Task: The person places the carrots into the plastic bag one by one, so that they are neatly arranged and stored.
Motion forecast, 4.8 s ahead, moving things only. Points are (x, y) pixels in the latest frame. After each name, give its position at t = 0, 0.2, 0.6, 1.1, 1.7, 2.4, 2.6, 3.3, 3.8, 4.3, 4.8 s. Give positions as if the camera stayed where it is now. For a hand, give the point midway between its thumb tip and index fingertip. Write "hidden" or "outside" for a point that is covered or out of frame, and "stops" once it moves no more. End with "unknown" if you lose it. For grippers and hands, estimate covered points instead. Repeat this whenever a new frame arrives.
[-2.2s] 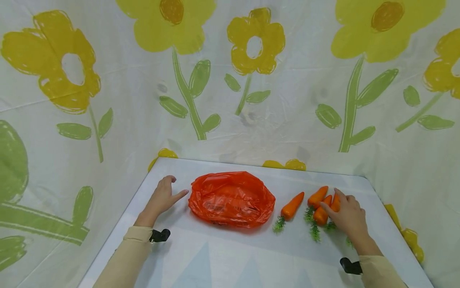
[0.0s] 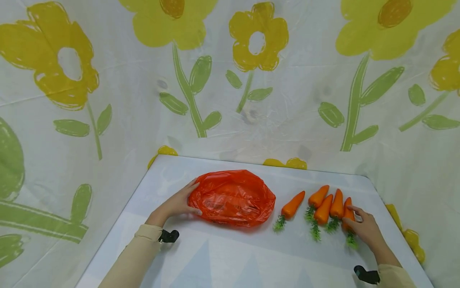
orange carrot with green leaves: (349, 215) (348, 215) (349, 215) (349, 215) (348, 209) (341, 204) (338, 201) (330, 199) (322, 198) (314, 197) (307, 196)
right hand: (346, 212) (346, 212) (346, 212) (347, 211) (347, 208) (339, 203) (336, 202) (326, 200) (317, 198) (310, 196) (303, 196)

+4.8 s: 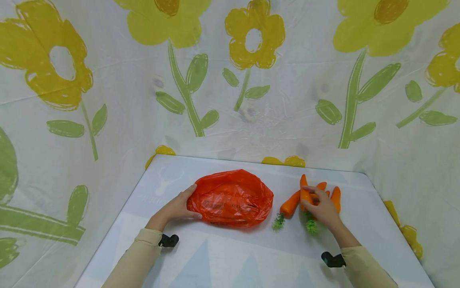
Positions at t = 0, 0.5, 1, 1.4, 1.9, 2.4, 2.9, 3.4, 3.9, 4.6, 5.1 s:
orange carrot with green leaves: (305, 194) (299, 194) (293, 195) (289, 196) (284, 195) (280, 194) (274, 193) (268, 192) (263, 191) (252, 192) (246, 193)
right hand: (302, 194) (295, 194) (289, 196) (286, 198) (281, 198) (276, 197) (271, 197) (264, 196) (258, 196) (247, 197) (240, 198)

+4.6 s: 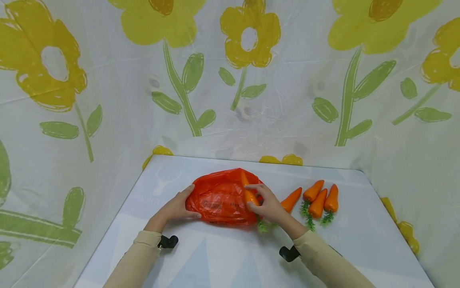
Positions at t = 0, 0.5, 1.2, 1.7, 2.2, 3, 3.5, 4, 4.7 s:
orange carrot with green leaves: (249, 191) (244, 192) (236, 193) (233, 193) (228, 194) (219, 196) (215, 196) (212, 196) (210, 196)
right hand: (245, 197) (238, 197) (231, 197) (227, 197) (223, 197) (214, 198) (209, 198) (207, 199) (203, 199)

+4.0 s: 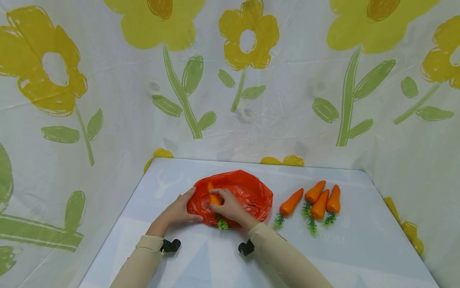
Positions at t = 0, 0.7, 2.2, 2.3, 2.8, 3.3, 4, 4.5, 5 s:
orange carrot with green leaves: (213, 198) (211, 198) (208, 199) stops

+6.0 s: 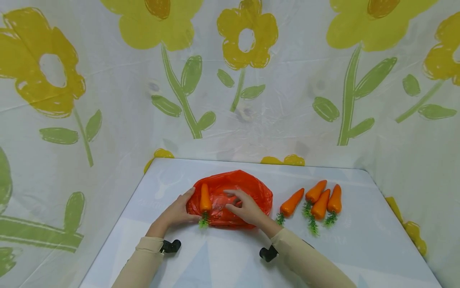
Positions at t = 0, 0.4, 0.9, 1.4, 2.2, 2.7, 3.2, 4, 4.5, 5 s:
right hand: (223, 200) (228, 200) (235, 199) (244, 197) (256, 198) (263, 196) (272, 195) (284, 197) (289, 198) (290, 200)

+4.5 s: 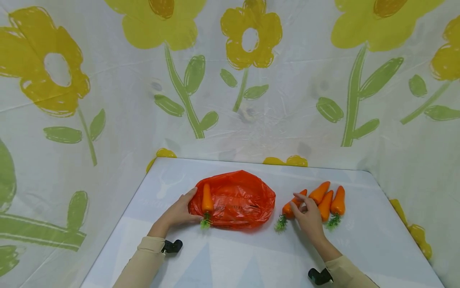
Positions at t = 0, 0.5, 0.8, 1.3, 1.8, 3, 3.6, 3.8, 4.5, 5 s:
orange carrot with green leaves: (293, 205) (293, 205) (293, 205) (291, 205) (290, 204) (289, 203) (289, 201) (288, 200) (286, 197) (284, 196)
right hand: (291, 199) (293, 201) (292, 201) (289, 202) (287, 202) (286, 204) (285, 203) (285, 202) (284, 201) (281, 200)

